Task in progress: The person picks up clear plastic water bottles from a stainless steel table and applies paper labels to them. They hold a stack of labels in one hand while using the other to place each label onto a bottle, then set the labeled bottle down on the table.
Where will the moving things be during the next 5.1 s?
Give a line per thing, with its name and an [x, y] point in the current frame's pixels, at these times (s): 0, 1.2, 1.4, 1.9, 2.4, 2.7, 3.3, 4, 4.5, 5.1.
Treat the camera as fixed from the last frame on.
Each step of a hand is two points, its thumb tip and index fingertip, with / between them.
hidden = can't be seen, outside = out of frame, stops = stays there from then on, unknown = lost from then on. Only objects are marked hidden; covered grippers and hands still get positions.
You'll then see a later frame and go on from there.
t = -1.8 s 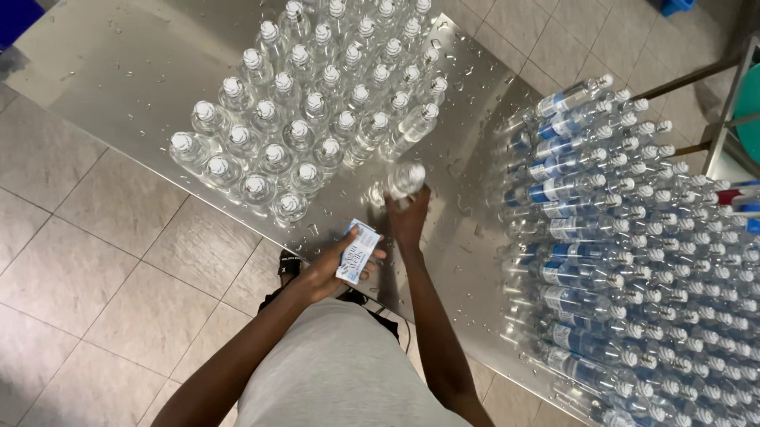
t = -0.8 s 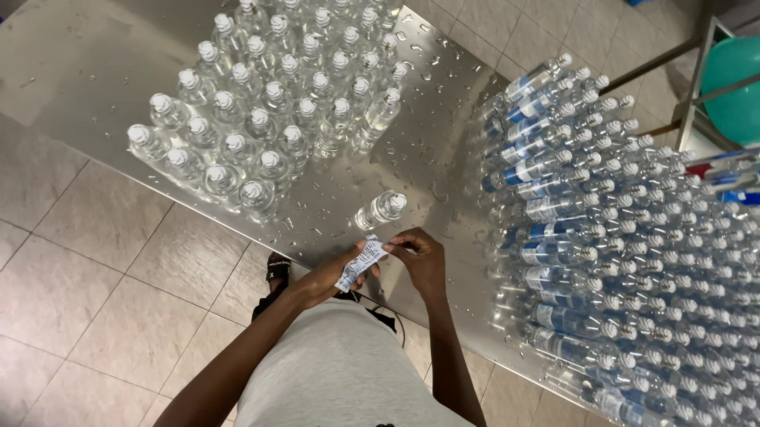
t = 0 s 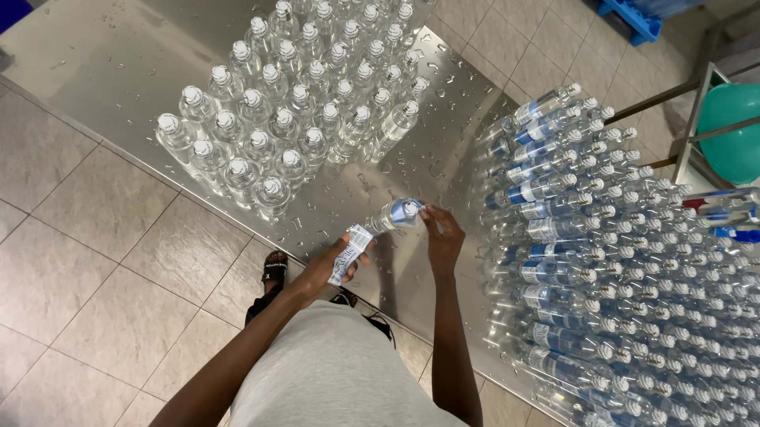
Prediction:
stack of paper labels: [349, 254] [335, 250] [341, 250] [375, 266] [351, 254] [325, 247] [355, 248] [362, 269] [355, 267] [346, 258]
clear water bottle: [395, 216] [392, 217] [394, 217] [509, 283] [539, 259] hidden hidden hidden hidden hidden
clear water bottle: [397, 126] [397, 126] [397, 126] [397, 126] [397, 126] [396, 129] [386, 218] stops
blue and white bottle label: [405, 212] [384, 221] [387, 219] [501, 281] hidden hidden hidden hidden hidden hidden
blue and white bottle label: hidden hidden hidden hidden hidden hidden hidden hidden [367, 255] [407, 212]
left hand: [347, 233]/[366, 247] [332, 229]/[351, 241] [338, 231]/[357, 243] [378, 246]/[389, 261] [351, 232]/[367, 249] [325, 227]/[346, 242] [357, 224]/[375, 246] [374, 243]/[374, 266] [360, 239]/[371, 263] [345, 234]/[366, 254]
right hand: [422, 213]/[427, 205] [365, 231]/[396, 207] [378, 227]/[424, 204] [482, 274]/[535, 292] [428, 248]/[448, 238] [383, 158]/[419, 140] [372, 241]/[402, 219] [374, 258]/[386, 236] [380, 250]/[385, 239] [426, 214]/[431, 207]

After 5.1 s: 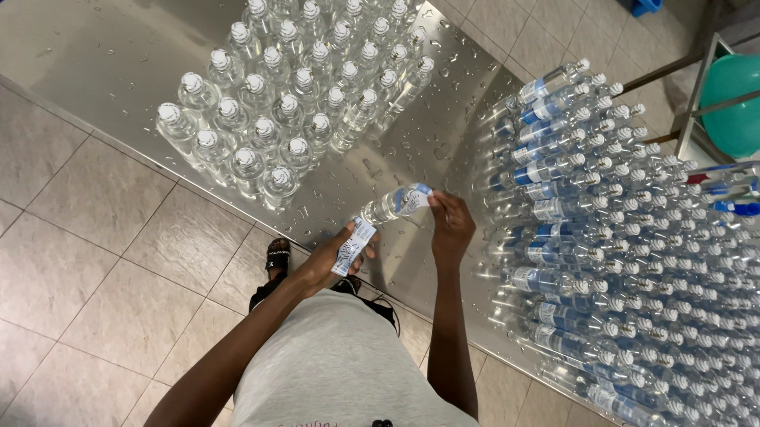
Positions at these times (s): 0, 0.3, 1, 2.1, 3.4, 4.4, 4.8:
stack of paper labels: [353, 247] [353, 245] [341, 243] [349, 250] [323, 243] [372, 250] [357, 239]
clear water bottle: [394, 204] [394, 204] [389, 205] [399, 205] [537, 208] hidden hidden
clear water bottle: [413, 81] [413, 81] [413, 81] [413, 81] [406, 109] [386, 196] [386, 196]
blue and white bottle label: [413, 198] [405, 200] [389, 206] [387, 209] hidden hidden hidden
blue and white bottle label: hidden hidden hidden hidden hidden [383, 239] [404, 192]
left hand: [352, 222]/[372, 242] [352, 222]/[375, 238] [337, 220]/[360, 235] [348, 227]/[370, 241] [318, 221]/[345, 235] [378, 224]/[390, 241] [353, 215]/[372, 230]
right hand: [432, 199]/[437, 193] [419, 211]/[426, 201] [379, 216]/[415, 189] [380, 212]/[415, 191] [388, 125]/[416, 107] [392, 232]/[397, 224] [421, 190]/[421, 183]

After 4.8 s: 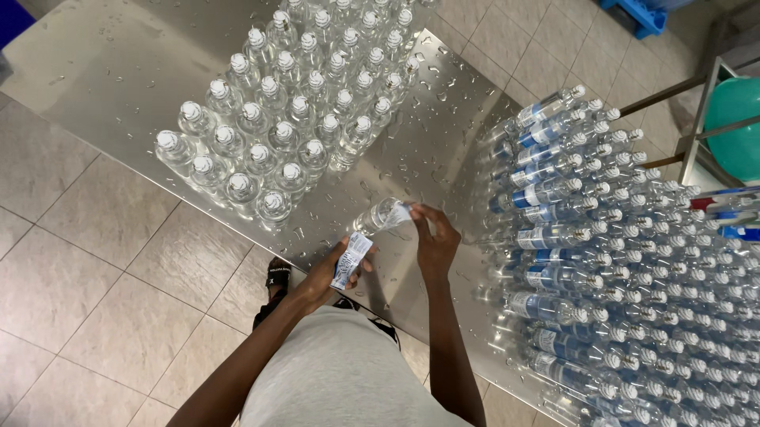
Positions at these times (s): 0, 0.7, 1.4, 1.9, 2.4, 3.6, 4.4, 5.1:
stack of paper labels: [350, 260] [335, 260] [327, 263] [341, 266] [360, 273] [348, 265] [355, 270] [338, 261]
clear water bottle: [380, 217] [380, 217] [381, 213] [384, 212] [536, 262] hidden hidden hidden
clear water bottle: [354, 140] [354, 140] [354, 140] [354, 140] [354, 140] [354, 140] [354, 140] [375, 219]
blue and white bottle label: [398, 215] [385, 214] [374, 215] [379, 215] [522, 258] hidden hidden hidden
blue and white bottle label: hidden hidden hidden hidden hidden hidden [380, 249] [379, 218]
left hand: [347, 236]/[367, 252] [330, 238]/[352, 249] [322, 239]/[343, 253] [339, 244]/[362, 257] [362, 251]/[382, 264] [353, 242]/[365, 262] [359, 246]/[375, 263] [337, 239]/[356, 256]
right hand: [415, 212]/[416, 205] [376, 234]/[418, 197] [364, 227]/[388, 206] [366, 217]/[402, 196] [474, 257]/[524, 276] [381, 245]/[394, 233] [401, 244]/[398, 236] [393, 236]/[413, 209]

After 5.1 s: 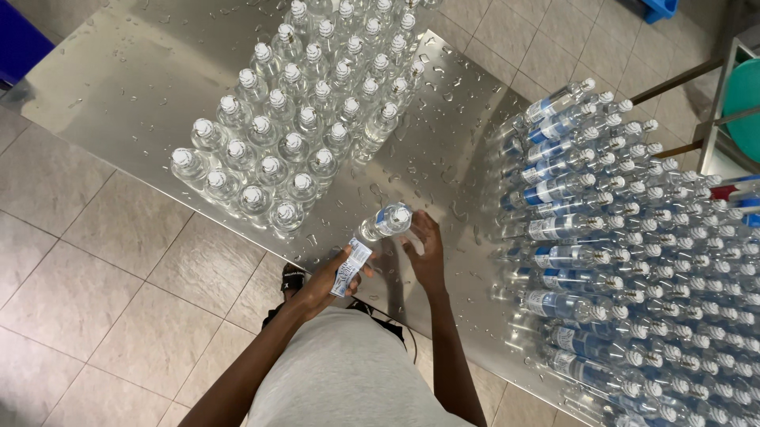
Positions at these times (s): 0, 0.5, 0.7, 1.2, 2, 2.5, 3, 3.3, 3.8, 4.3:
stack of paper labels: [350, 267] [336, 265] [333, 267] [347, 271] [348, 279] [300, 274] [301, 280] [320, 277] [380, 281] [391, 283]
clear water bottle: [386, 223] [386, 222] [386, 221] [385, 224] [559, 228] hidden hidden hidden hidden hidden
clear water bottle: [286, 218] [286, 218] [286, 218] [286, 218] [286, 218] [286, 218] [292, 222] [350, 228] [424, 227] [424, 227]
blue and white bottle label: [389, 221] [380, 223] [379, 224] [379, 226] [545, 228] hidden hidden hidden hidden hidden
left hand: [349, 245]/[368, 261] [335, 244]/[355, 260] [330, 245]/[350, 261] [345, 252]/[363, 266] [347, 258]/[367, 269] [294, 254]/[317, 258] [299, 254]/[325, 269] [315, 256]/[339, 272] [391, 255]/[402, 279] [397, 257]/[410, 278]
right hand: [404, 239]/[423, 211] [371, 235]/[403, 210] [369, 237]/[399, 213] [375, 229]/[410, 209] [443, 219]/[481, 221] [359, 197]/[358, 191] [280, 240]/[304, 217] [338, 235]/[367, 220] [405, 270]/[419, 255] [421, 263]/[420, 255]

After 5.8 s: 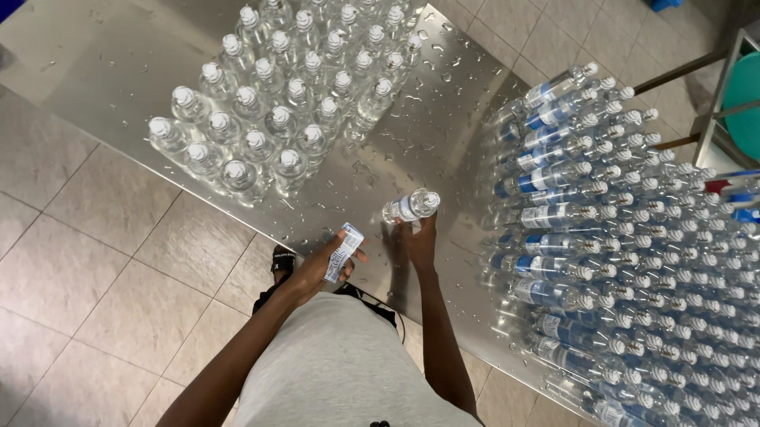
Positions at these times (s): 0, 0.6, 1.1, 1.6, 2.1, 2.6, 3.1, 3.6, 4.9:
stack of paper labels: [343, 251] [339, 258] [339, 257] [301, 260] [329, 260] [319, 257] [294, 245] [330, 252] [365, 255]
clear water bottle: [411, 208] [413, 209] [522, 231] [533, 232] [537, 230] [536, 231] [530, 226] hidden hidden
clear water bottle: [290, 168] [290, 168] [290, 168] [290, 168] [290, 168] [290, 168] [292, 174] [380, 212] [405, 217]
blue and white bottle label: [408, 208] [407, 209] [510, 229] [514, 229] [523, 230] [519, 232] [516, 228] hidden hidden
left hand: [342, 230]/[362, 244] [338, 237]/[359, 249] [340, 235]/[359, 249] [296, 238]/[323, 246] [327, 239]/[351, 250] [315, 236]/[339, 246] [282, 221]/[319, 237] [330, 233]/[348, 248] [372, 231]/[387, 251]
right hand: [393, 220]/[430, 197] [399, 214]/[444, 198] [479, 232]/[527, 245] [473, 213]/[506, 231] [508, 222]/[539, 241] [507, 215]/[542, 250] [274, 195]/[317, 171] [364, 218]/[404, 212] [442, 215]/[441, 209]

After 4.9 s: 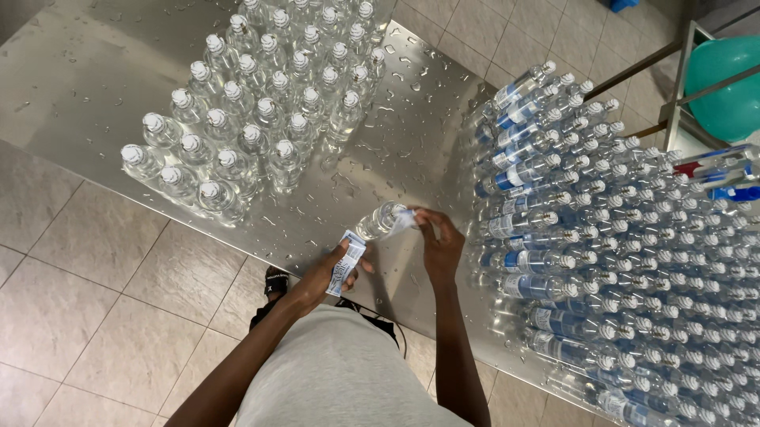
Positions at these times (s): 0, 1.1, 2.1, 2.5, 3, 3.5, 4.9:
stack of paper labels: [344, 263] [324, 264] [339, 272] [335, 271] [283, 263] [303, 261] [344, 267]
clear water bottle: [380, 222] [382, 219] [409, 228] [519, 255] hidden hidden hidden
clear water bottle: [284, 161] [284, 161] [284, 161] [284, 161] [284, 161] [347, 208] [380, 223]
blue and white bottle label: [400, 219] [384, 218] [405, 231] [511, 255] hidden hidden hidden
left hand: [349, 239]/[366, 257] [322, 242]/[342, 255] [341, 249]/[360, 263] [336, 248]/[354, 263] [277, 238]/[307, 248] [300, 235]/[324, 248] [348, 238]/[365, 255]
right hand: [417, 217]/[415, 211] [367, 232]/[405, 201] [393, 228]/[431, 217] [502, 246]/[549, 262] [298, 206]/[329, 178] [330, 219]/[371, 205] [408, 229]/[406, 221]

